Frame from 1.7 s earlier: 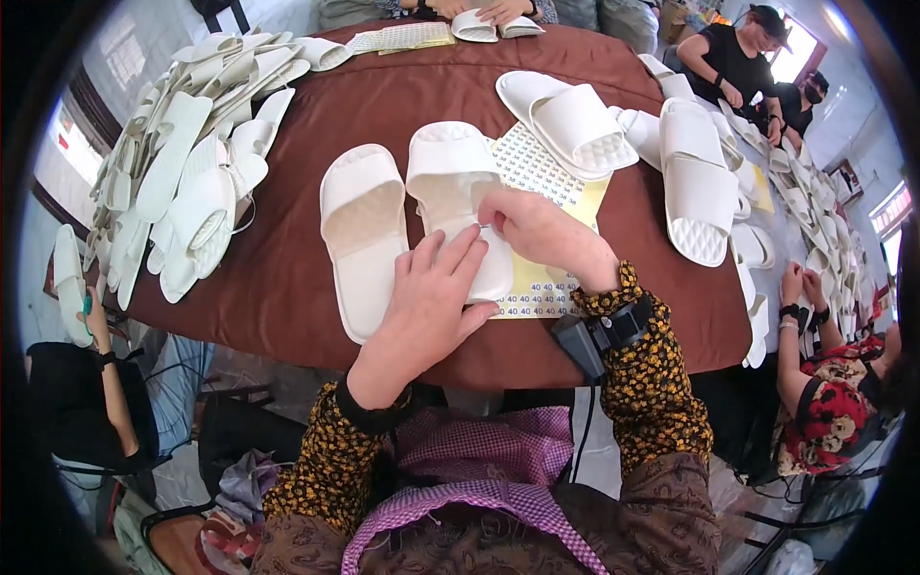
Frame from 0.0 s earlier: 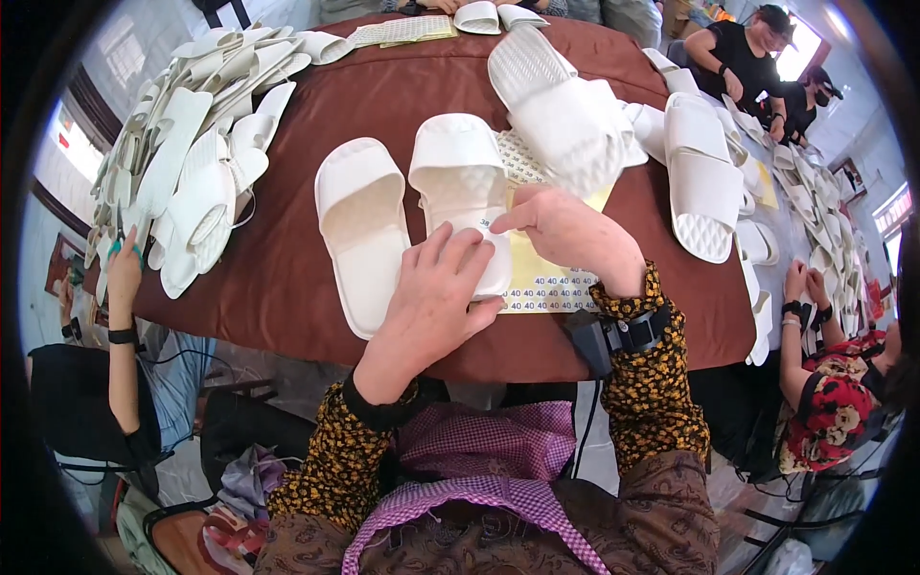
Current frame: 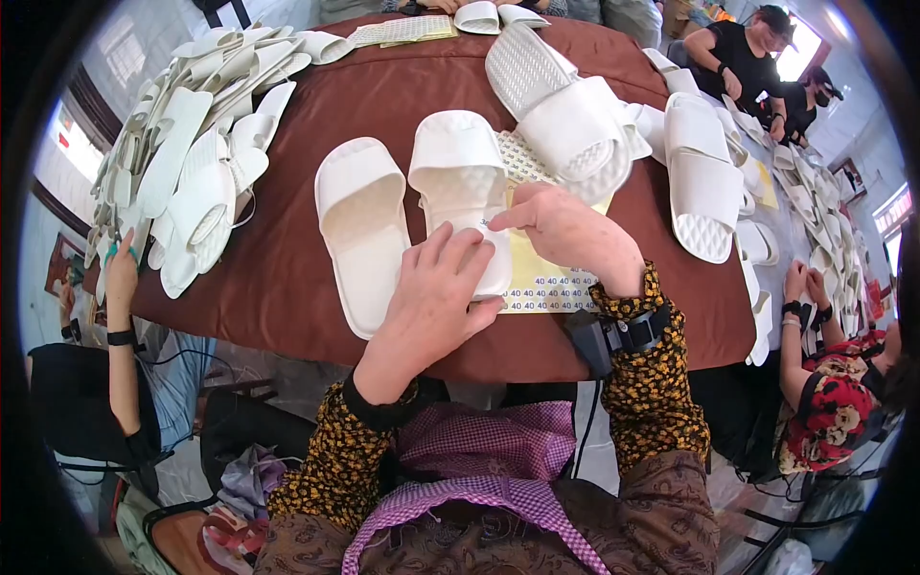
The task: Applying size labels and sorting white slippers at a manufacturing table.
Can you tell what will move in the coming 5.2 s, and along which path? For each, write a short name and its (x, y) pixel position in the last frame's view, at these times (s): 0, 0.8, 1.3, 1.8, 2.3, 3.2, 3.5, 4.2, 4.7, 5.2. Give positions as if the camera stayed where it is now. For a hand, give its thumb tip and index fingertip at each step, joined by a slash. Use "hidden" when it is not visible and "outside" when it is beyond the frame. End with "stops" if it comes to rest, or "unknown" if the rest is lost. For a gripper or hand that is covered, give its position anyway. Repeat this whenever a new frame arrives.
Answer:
white slipper: (362, 233) (362, 233) (362, 233) (362, 233) (362, 233) (362, 233) (362, 233) (362, 233) (369, 235) (384, 246)
right hand: (526, 226)/(492, 224) (524, 233)/(488, 229) (524, 230)/(488, 226) (523, 218)/(493, 212) (514, 236)/(498, 226) (511, 238)/(495, 233) (525, 211)/(501, 208) (531, 189)/(514, 192) (502, 159)/(486, 135) (432, 177)/(439, 133)

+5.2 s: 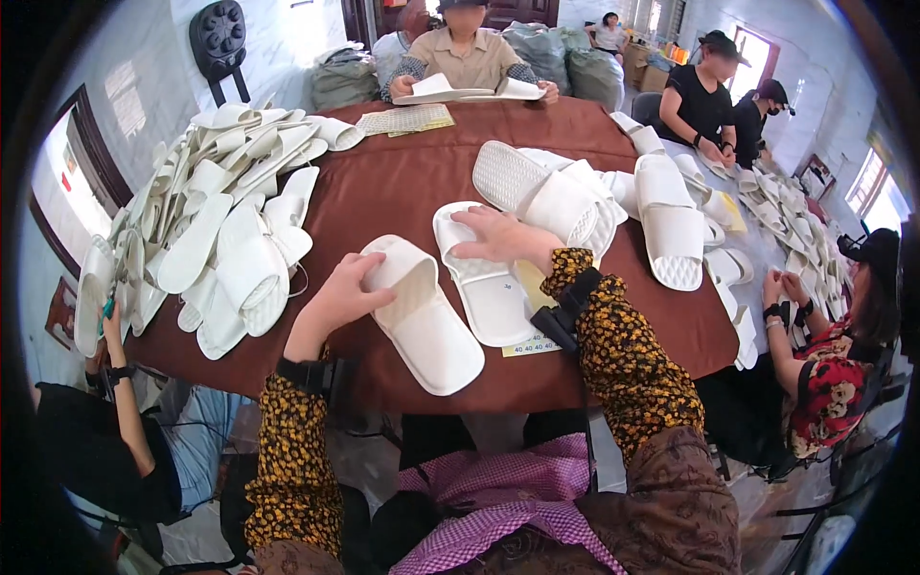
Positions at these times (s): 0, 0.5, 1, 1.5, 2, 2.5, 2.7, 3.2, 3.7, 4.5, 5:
white slipper: (420, 313) (420, 316) (423, 294) (403, 283) (407, 286) (429, 278) (495, 228) hidden hidden hidden hidden
white slipper: (486, 279) (508, 262) (566, 253) (504, 268) (497, 289) (496, 288) (586, 257) hidden hidden hidden hidden
small size sticker: (507, 287) (523, 292) (571, 275) (475, 296) hidden hidden hidden hidden hidden hidden hidden
left hand: (390, 296)/(379, 257) (383, 312)/(358, 272) (385, 309)/(346, 268) (418, 306)/(357, 266) (422, 308)/(370, 272) (400, 320)/(383, 290) (362, 344)/(357, 319) (270, 427)/(272, 424) (213, 454)/(214, 450) (393, 557)/(395, 548) (370, 571)/outside
right hand: (455, 253)/(455, 216) (485, 239)/(492, 185) (576, 205)/(591, 150) (556, 247)/(553, 205) (526, 291)/(524, 240) (507, 288)/(507, 241) (620, 260)/(623, 216) (775, 277)/(776, 269) (819, 281)/(815, 269) (653, 481)/(643, 491) (678, 452)/(664, 456)

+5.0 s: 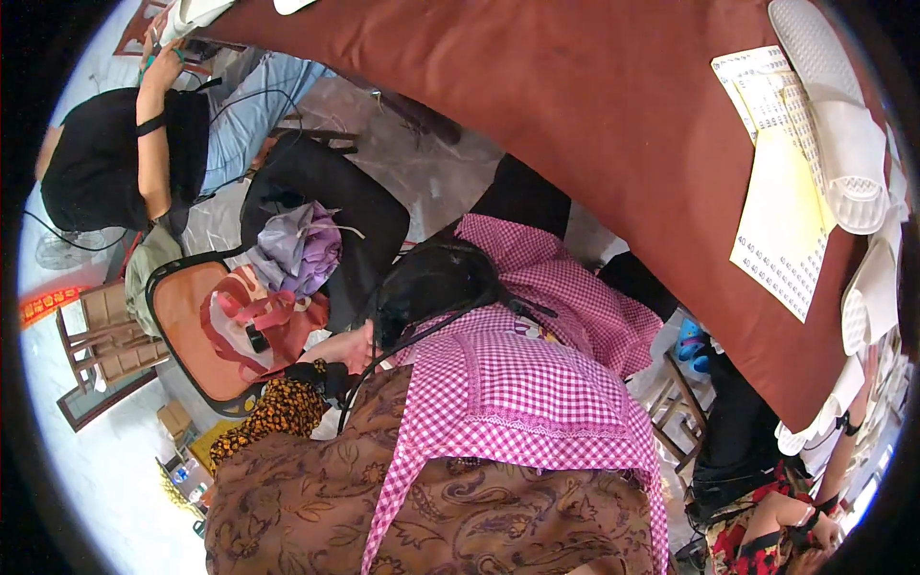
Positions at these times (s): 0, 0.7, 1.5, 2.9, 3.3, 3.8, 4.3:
left hand: (370, 314)/(389, 334) (399, 269)/(407, 256) (345, 255)/(336, 206) (409, 348)/(416, 341) (371, 324)/(366, 333) (418, 143)/(427, 138) (628, 24)/outside
right hand: (699, 430)/(689, 420) (786, 458)/(788, 446) (817, 447)/(830, 432) (682, 515)/(667, 513) (610, 460)/(600, 454) (778, 398)/(782, 363) unknown

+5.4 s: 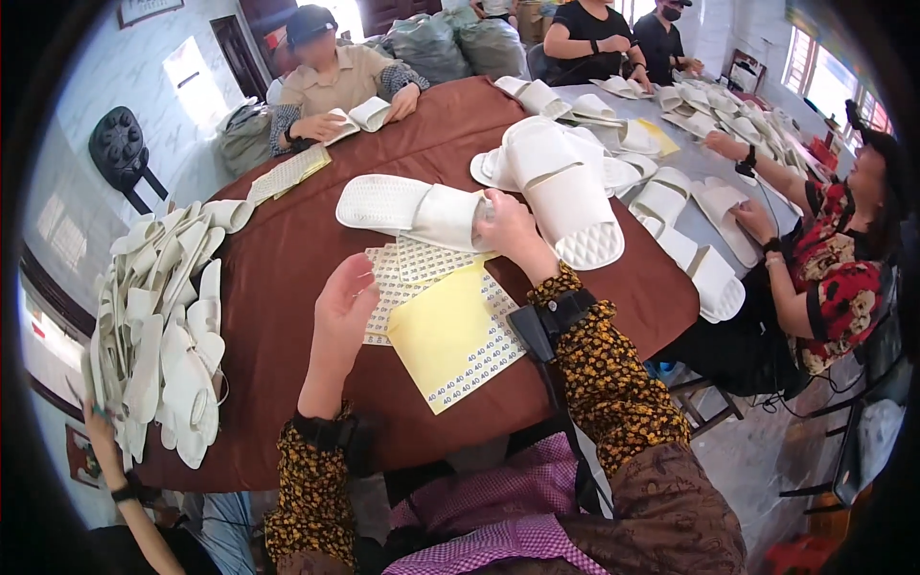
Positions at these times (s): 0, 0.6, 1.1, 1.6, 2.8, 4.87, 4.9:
white slipper: (420, 211) (427, 209) (419, 206) (419, 209) (374, 259) (458, 338) (458, 338)
left hand: (371, 288)/(362, 257) (359, 283)/(360, 268) (363, 285)/(364, 272) (359, 278)/(363, 268) (281, 279)/(308, 252) (290, 265)/(323, 256) (291, 265)/(323, 258)
right hand: (477, 220)/(488, 195) (493, 219)/(496, 195) (490, 210)/(483, 180) (475, 214)/(469, 189) (460, 259)/(422, 248) (584, 205)/(596, 182) (582, 203)/(595, 180)

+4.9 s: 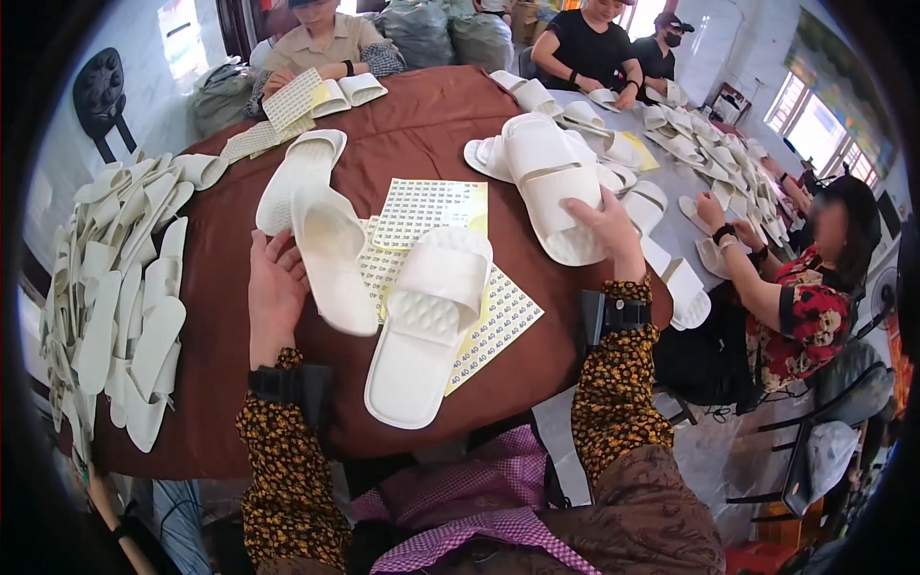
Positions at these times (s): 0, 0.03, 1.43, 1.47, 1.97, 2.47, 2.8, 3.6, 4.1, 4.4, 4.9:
white slipper: (428, 325) (428, 325) (424, 335) (423, 335) (463, 304) (325, 310) (312, 309) (315, 323) stops
white slipper: (333, 259) (333, 253) (303, 250) (302, 252) (348, 283) (403, 338) (403, 338) (406, 307) (404, 306) hidden hidden
nested pair of white slippers: (553, 187) (553, 187) (450, 199) stops
left hand: (257, 231)/(293, 225) (258, 231)/(293, 227) (295, 256)/(293, 224) (295, 255)/(293, 223) (343, 281)/(348, 239) (287, 344)/(281, 307) (290, 336)/(276, 307) (434, 387)/(424, 354) (435, 389)/(425, 355) unknown
right hand: (568, 204)/(580, 184) (567, 202)/(580, 181) (450, 317)/(420, 269) (450, 312)/(422, 266) (491, 254)/(450, 184) (320, 286)/(297, 236) (432, 214)/(424, 208) (492, 306)/(481, 310) (496, 320)/(487, 324) (496, 318)/(486, 324) (502, 316)/(494, 322)

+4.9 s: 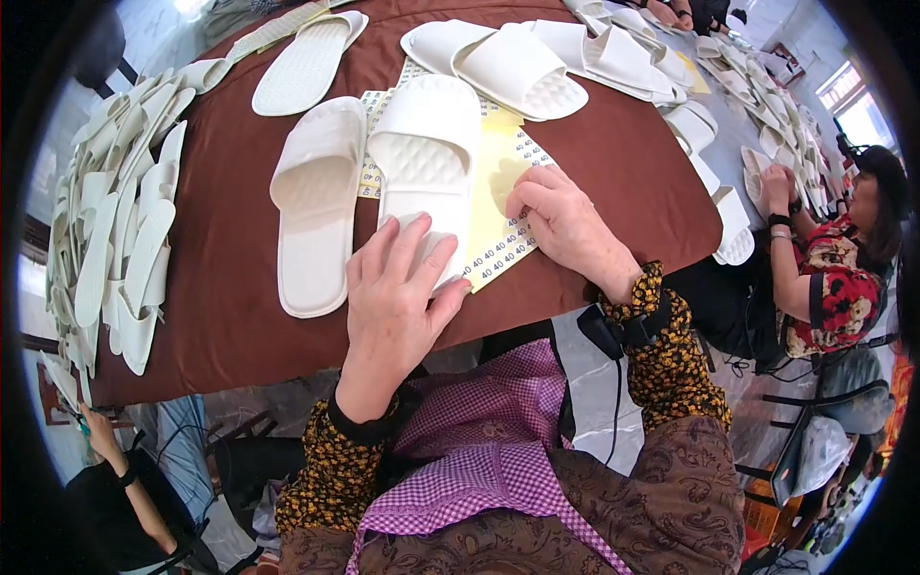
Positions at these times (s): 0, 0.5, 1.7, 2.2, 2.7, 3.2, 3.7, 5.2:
small size sticker: hidden (509, 223) (474, 223) (435, 213) stops
right hand: (534, 206)/(524, 212) (527, 205)/(518, 212) (509, 224)/(491, 216) (462, 215)/(446, 210) (462, 208)/(445, 207) (460, 210)/(446, 208) (471, 215)/(439, 201) (480, 128)/(461, 131)

